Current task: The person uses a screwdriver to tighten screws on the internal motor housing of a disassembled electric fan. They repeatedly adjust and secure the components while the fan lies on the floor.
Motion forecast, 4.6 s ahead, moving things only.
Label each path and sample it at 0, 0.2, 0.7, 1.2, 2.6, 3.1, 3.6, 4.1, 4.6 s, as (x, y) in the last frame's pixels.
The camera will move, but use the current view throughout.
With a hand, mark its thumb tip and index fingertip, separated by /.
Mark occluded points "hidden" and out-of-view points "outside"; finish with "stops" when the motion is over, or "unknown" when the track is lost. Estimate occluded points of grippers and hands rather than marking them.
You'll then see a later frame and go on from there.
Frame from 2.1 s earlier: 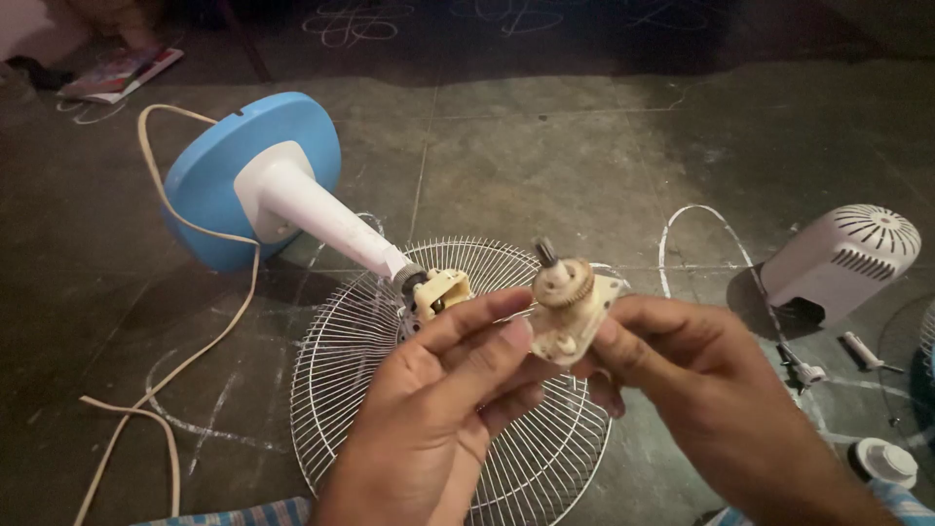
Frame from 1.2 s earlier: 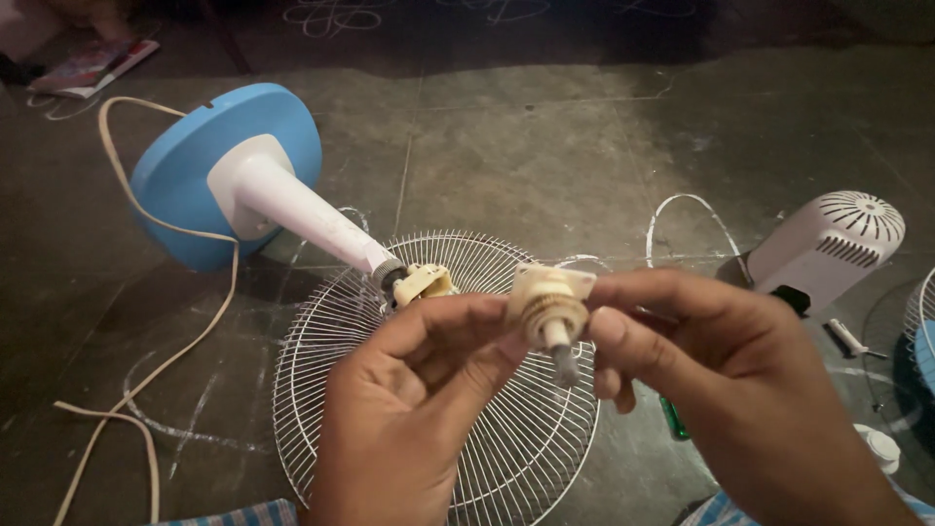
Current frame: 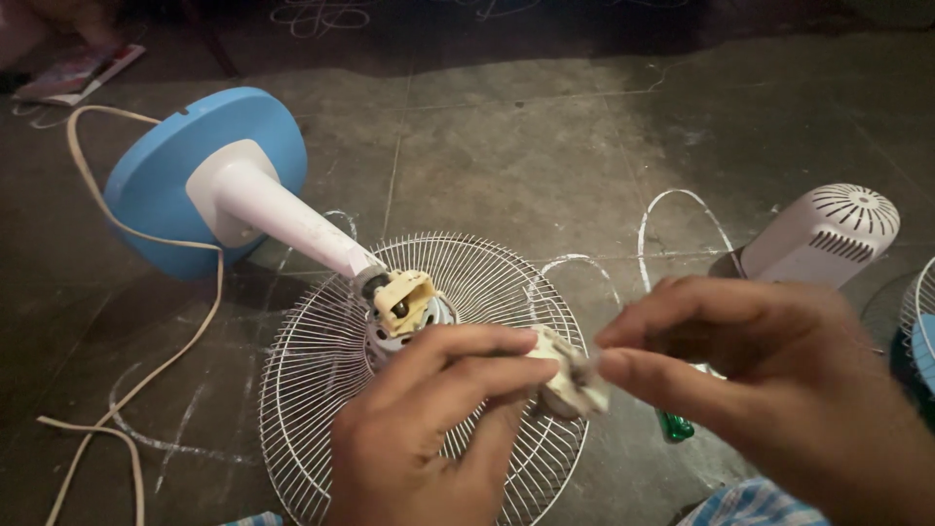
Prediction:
cream plastic gearbox cover with gear and shaft: (565, 374) (632, 365) (789, 358) (767, 381) (735, 360) stops
small metal shaft with white plastic end: (782, 353) (782, 353) (782, 353) (782, 353) (782, 353) (782, 353) (777, 356) (758, 319) hidden
left hand: (533, 395)/(548, 364) (577, 396)/(567, 326) (792, 401)/(769, 371) (756, 448)/(732, 419) (742, 419)/(711, 391) (735, 393)/(723, 375) (736, 389)/(713, 351) (705, 358)/(699, 318) (494, 399)/(461, 367)
right hand: (631, 372)/(618, 355) (695, 365)/(684, 341) (844, 361)/(845, 345) (779, 370)/(782, 375) (804, 362)/(777, 354) (867, 336)/(844, 325) (784, 378)/(799, 367) (762, 335)/(770, 326) (756, 295)/(773, 298)

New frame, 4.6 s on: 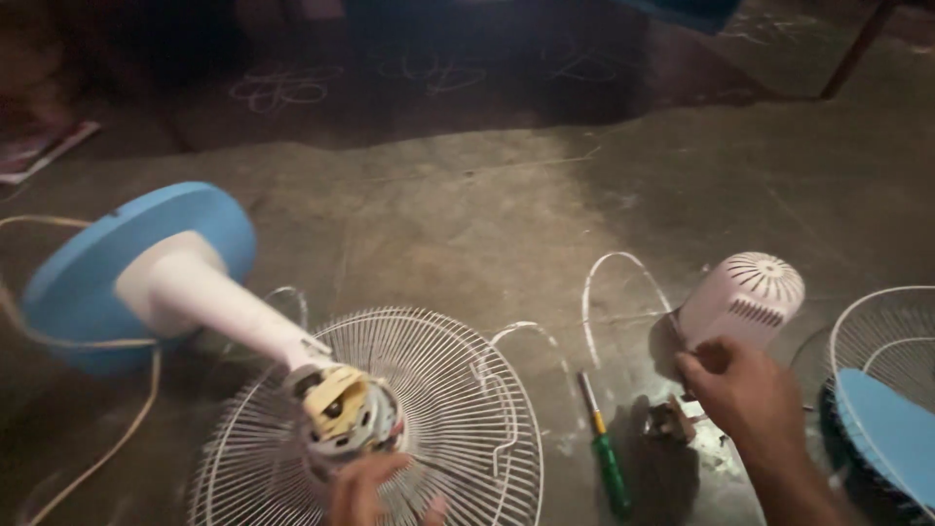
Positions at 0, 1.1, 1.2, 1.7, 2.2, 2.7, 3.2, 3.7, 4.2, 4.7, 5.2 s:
green-handled screwdriver: (603, 443) (603, 443) (603, 443) (603, 443) (591, 420) (608, 436) (544, 385) (420, 347) (394, 350) (379, 357) (251, 363)
left hand: (434, 491)/(400, 459) (302, 417)/(311, 418) (300, 419)/(308, 418) (302, 418)/(308, 422) (303, 417)/(311, 421) (303, 416)/(314, 421) (306, 417)/(312, 416) (317, 415)/(318, 418) (327, 421)/(330, 428) (318, 420)/(330, 432) (314, 416)/(328, 423)
right hand: (681, 360)/(699, 360) (376, 494)/(380, 423) (375, 489)/(389, 424) (441, 459)/(466, 400) (575, 463)/(593, 443) (607, 461)/(624, 430) (543, 391)/(570, 372) (441, 347)/(458, 285) (413, 354)/(427, 287) (397, 367)/(411, 303) (267, 384)/(266, 319)

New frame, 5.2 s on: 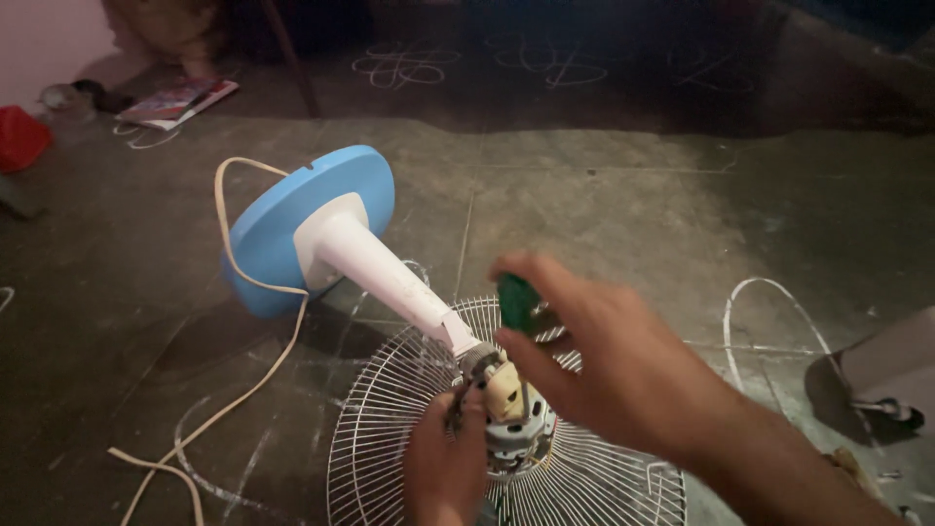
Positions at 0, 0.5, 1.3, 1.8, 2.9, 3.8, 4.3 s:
green-handled screwdriver: (517, 324) (511, 384) (512, 483) hidden (481, 410) (487, 438) (479, 446)
left hand: (475, 388)/(478, 398) (527, 379)/(513, 339) (537, 385)/(537, 371) (532, 391)/(541, 381) (532, 397)/(538, 377) (551, 403)/(543, 378) (565, 392)/(528, 374)
right hand: (503, 349)/(498, 283) (512, 366)/(522, 283) (491, 253)/(525, 333) (461, 293)/(526, 354) (459, 315)/(504, 288) (520, 346)/(530, 342) (543, 370)/(501, 342)

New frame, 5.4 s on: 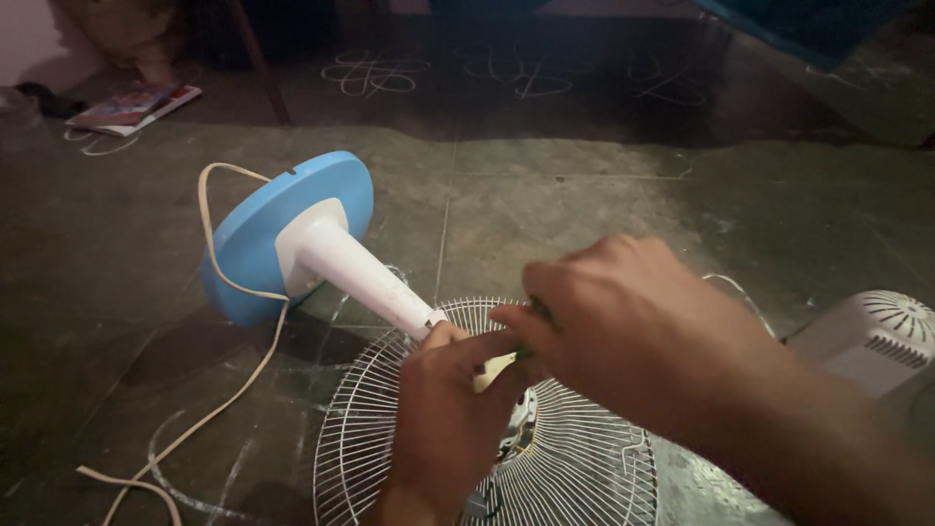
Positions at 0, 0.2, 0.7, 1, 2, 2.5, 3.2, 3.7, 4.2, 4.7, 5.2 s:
left hand: (545, 366)/(533, 339) (547, 371)/(524, 332) (534, 373)/(537, 352) (532, 371)/(540, 356) (528, 399)/(536, 372) (534, 418)/(530, 381) (536, 395)/(532, 362) (499, 411)/(517, 376) (537, 405)/(527, 374) (519, 410)/(497, 332) (502, 426)/(512, 386)
right hand: (502, 327)/(553, 328) (513, 340)/(547, 338) (543, 368)/(462, 360) (460, 325)/(475, 303) (485, 264)/(513, 341) (495, 281)/(545, 372) (550, 286)/(503, 344) (493, 342)/(554, 361) (494, 289)/(534, 340) (521, 266)/(549, 347) (514, 348)/(571, 391)

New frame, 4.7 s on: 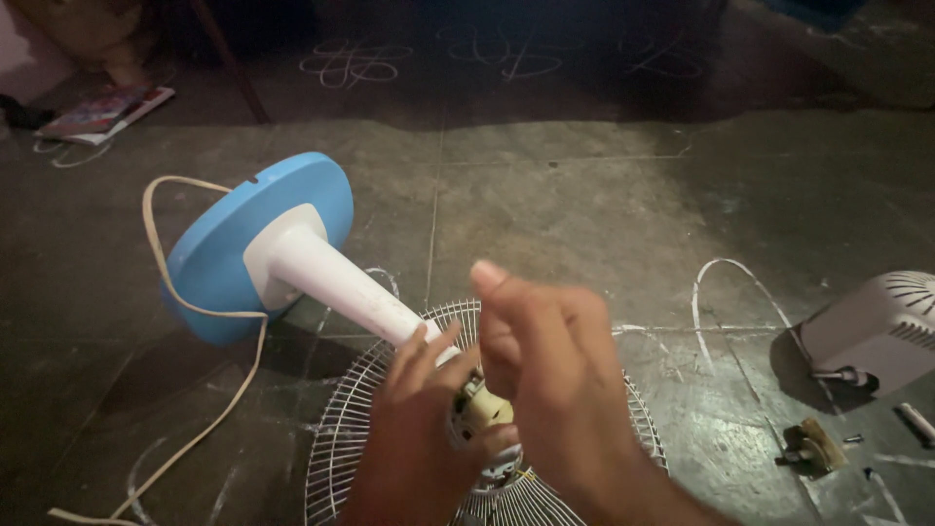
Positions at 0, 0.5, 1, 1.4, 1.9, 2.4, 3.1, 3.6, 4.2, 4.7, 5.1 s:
green-handled screwdriver: hidden hidden (525, 394) hidden hidden hidden hidden hidden hidden hidden (509, 345)
left hand: (513, 429)/(485, 346) (496, 445)/(506, 401) (533, 424)/(531, 379) (516, 417)/(528, 380) (540, 440)/(544, 426) (515, 422)/(534, 401) (532, 404)/(533, 398) (526, 419)/(528, 403) (514, 412)/(522, 395) (532, 443)/(533, 409) (511, 416)/(522, 408)
right hand: (501, 280)/(536, 370) (494, 380)/(562, 422) (519, 291)/(563, 361) (473, 296)/(500, 360) (507, 396)/(568, 437) (452, 309)/(503, 386) (484, 272)/(551, 344) (460, 291)/(511, 377) (437, 304)/(485, 366) (486, 334)/(506, 405) (426, 324)/(470, 390)

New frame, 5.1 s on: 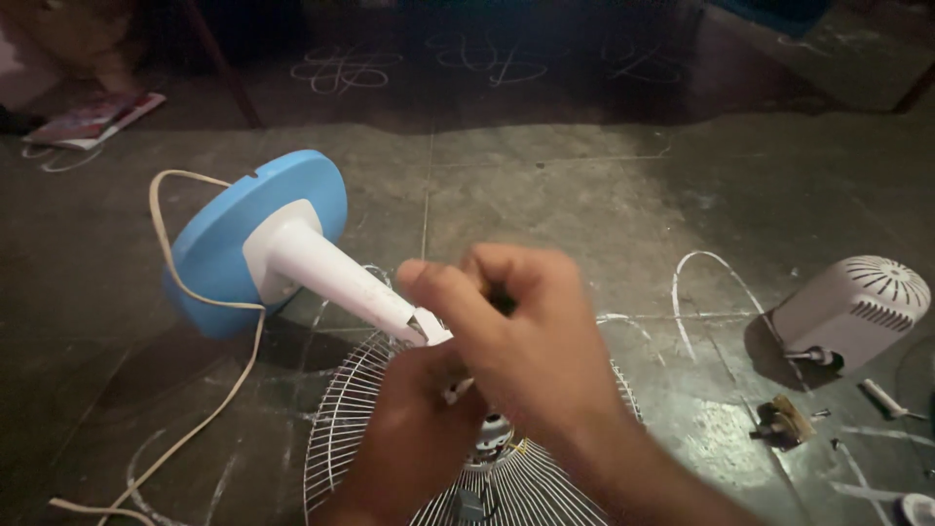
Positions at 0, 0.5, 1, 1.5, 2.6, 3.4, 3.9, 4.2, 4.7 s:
green-handled screwdriver: (500, 304) hidden hidden hidden hidden hidden (510, 310) (508, 330) (507, 335)
left hand: (503, 377)/(514, 370) (529, 389)/(539, 366) (517, 382)/(532, 363) (518, 400)/(524, 384) (521, 399)/(519, 379) (521, 398)/(517, 382) (502, 373)/(517, 348) (521, 386)/(515, 343) (514, 384)/(511, 359)
right hand: (421, 279)/(464, 339) (506, 277)/(554, 350) (472, 262)/(501, 333) (488, 327)/(531, 392) (469, 291)/(541, 343) (453, 339)/(522, 386) (488, 330)/(529, 287) (496, 355)/(501, 317) (492, 382)/(477, 296)

